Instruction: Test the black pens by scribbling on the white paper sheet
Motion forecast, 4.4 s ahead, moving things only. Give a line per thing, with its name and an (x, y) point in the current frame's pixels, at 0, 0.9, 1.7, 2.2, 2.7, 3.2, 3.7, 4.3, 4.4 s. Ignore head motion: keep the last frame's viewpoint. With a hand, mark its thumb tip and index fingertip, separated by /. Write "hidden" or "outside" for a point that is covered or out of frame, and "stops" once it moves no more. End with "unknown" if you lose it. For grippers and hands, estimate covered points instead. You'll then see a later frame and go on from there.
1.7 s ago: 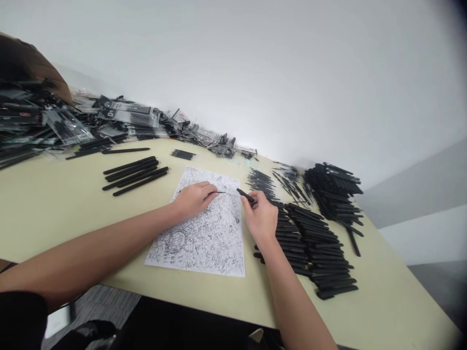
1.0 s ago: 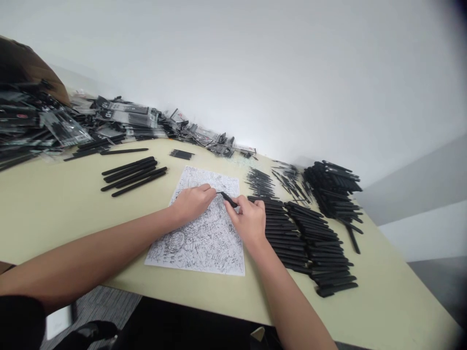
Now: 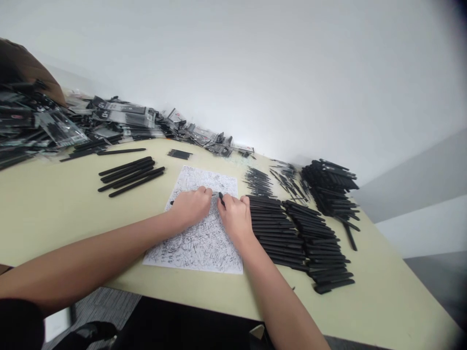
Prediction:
black pen: (223, 200) (223, 198) (214, 196) (221, 196) (224, 197) (232, 194) (236, 189) (232, 189) (231, 189)
thin pen refill with black end: (214, 194) (211, 192) hidden hidden (207, 183) (212, 183) stops
left hand: (206, 199)/(205, 200) (202, 197)/(202, 198) (203, 201)/(203, 203) (206, 202)/(207, 205) (197, 190)/(198, 192) (201, 189)/(204, 188) (200, 187)/(208, 185) (204, 187)/(211, 185) (204, 187)/(212, 184)
right hand: (221, 198)/(224, 205) (219, 197)/(225, 204) (218, 202)/(216, 210) (220, 200)/(217, 206) (224, 194)/(226, 205) (233, 194)/(233, 193) (240, 192)/(236, 188) stops

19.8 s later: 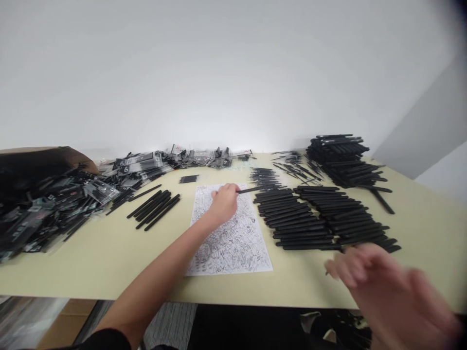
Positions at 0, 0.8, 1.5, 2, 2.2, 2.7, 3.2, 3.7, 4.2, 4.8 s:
black pen: (246, 191) (221, 188) (221, 191) (221, 190) (221, 190) (221, 190) (221, 191) (221, 192) (215, 188) (209, 186)
left hand: (235, 194)/(240, 194) (205, 192)/(210, 190) (218, 193)/(218, 191) (214, 192)/(218, 192) (215, 192)/(217, 191) (216, 193)/(218, 192) (218, 195)/(219, 192) (220, 196)/(219, 192) (215, 192)/(217, 188) (210, 183)/(208, 185)

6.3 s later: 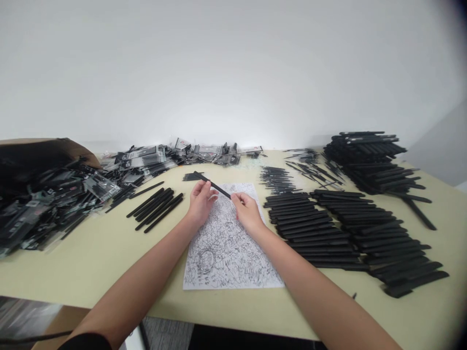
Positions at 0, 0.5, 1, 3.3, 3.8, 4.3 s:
black pen: (215, 187) (213, 186) (218, 189) (240, 191) stops
left hand: (212, 182)/(206, 185) (212, 182)/(206, 185) (213, 183)/(210, 183) (233, 201)/(233, 195) stops
right hand: (231, 194)/(230, 201) (232, 193)/(229, 205) (232, 194)/(232, 199) (235, 192)/(236, 190) (237, 192)/(242, 184) (233, 194)/(237, 195)

